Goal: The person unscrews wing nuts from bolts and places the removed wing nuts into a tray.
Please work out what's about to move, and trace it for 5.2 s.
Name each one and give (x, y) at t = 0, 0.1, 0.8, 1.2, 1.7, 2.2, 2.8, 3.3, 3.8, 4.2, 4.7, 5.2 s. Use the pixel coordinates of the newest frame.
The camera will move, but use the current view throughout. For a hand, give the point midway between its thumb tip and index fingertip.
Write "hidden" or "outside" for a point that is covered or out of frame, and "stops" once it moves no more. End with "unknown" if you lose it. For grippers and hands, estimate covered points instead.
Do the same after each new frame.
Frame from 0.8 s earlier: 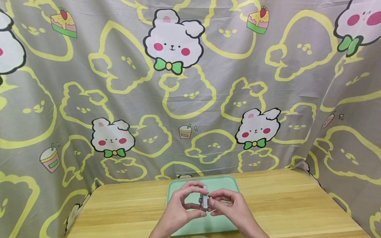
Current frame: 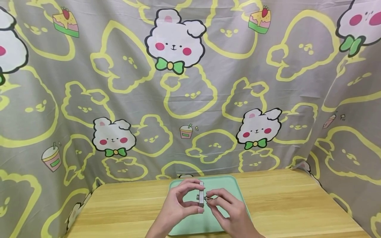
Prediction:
right hand: (208, 208) (208, 208) (210, 195) (209, 198) (209, 200) (207, 206) (209, 203) (212, 195) (211, 199) (211, 199) (210, 204) (208, 206)

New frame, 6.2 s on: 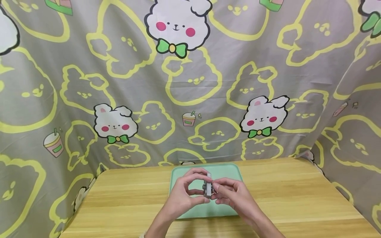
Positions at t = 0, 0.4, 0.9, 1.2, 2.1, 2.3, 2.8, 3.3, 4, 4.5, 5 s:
gray metal block with bolt: (208, 189) (208, 188) (204, 185) (203, 184) (206, 186) (208, 188) (206, 187) (203, 184) (203, 184) (206, 187) (208, 188)
right hand: (212, 186) (213, 187) (211, 193) (211, 195) (214, 183) (213, 186) (213, 187) (210, 193) (213, 185) stops

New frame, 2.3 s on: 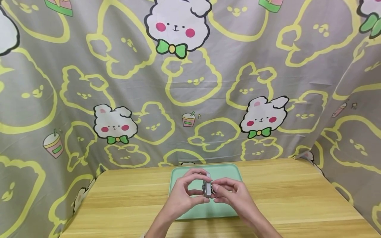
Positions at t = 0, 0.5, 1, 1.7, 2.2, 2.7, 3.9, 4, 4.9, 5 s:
right hand: (213, 186) (213, 188) (210, 194) (213, 186) (213, 186) (213, 188) (210, 195) (210, 194) (213, 186) (213, 187)

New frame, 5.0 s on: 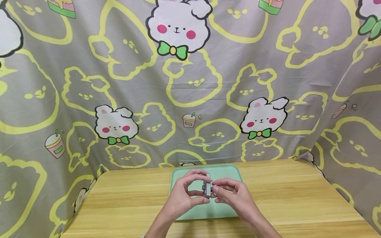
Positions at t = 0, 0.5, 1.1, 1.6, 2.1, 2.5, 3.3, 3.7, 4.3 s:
right hand: (214, 187) (212, 190) (211, 195) (215, 184) (214, 186) (214, 187) (211, 194) (211, 196) (215, 183)

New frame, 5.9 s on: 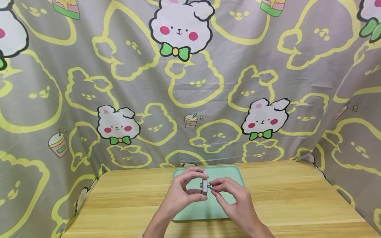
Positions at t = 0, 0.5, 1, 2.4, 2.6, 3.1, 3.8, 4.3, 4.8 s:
right hand: (212, 194) (213, 197) (219, 181) (214, 191) (212, 193) (213, 196) (218, 182) (215, 187) (214, 189)

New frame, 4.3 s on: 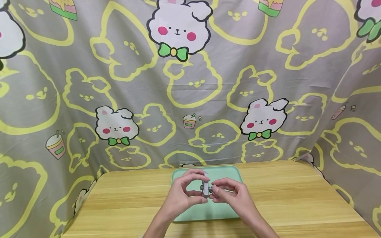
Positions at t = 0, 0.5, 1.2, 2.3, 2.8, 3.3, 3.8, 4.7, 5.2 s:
right hand: (214, 187) (213, 190) (212, 196) (216, 185) (214, 189) (215, 190) (212, 193) (215, 184) (214, 189)

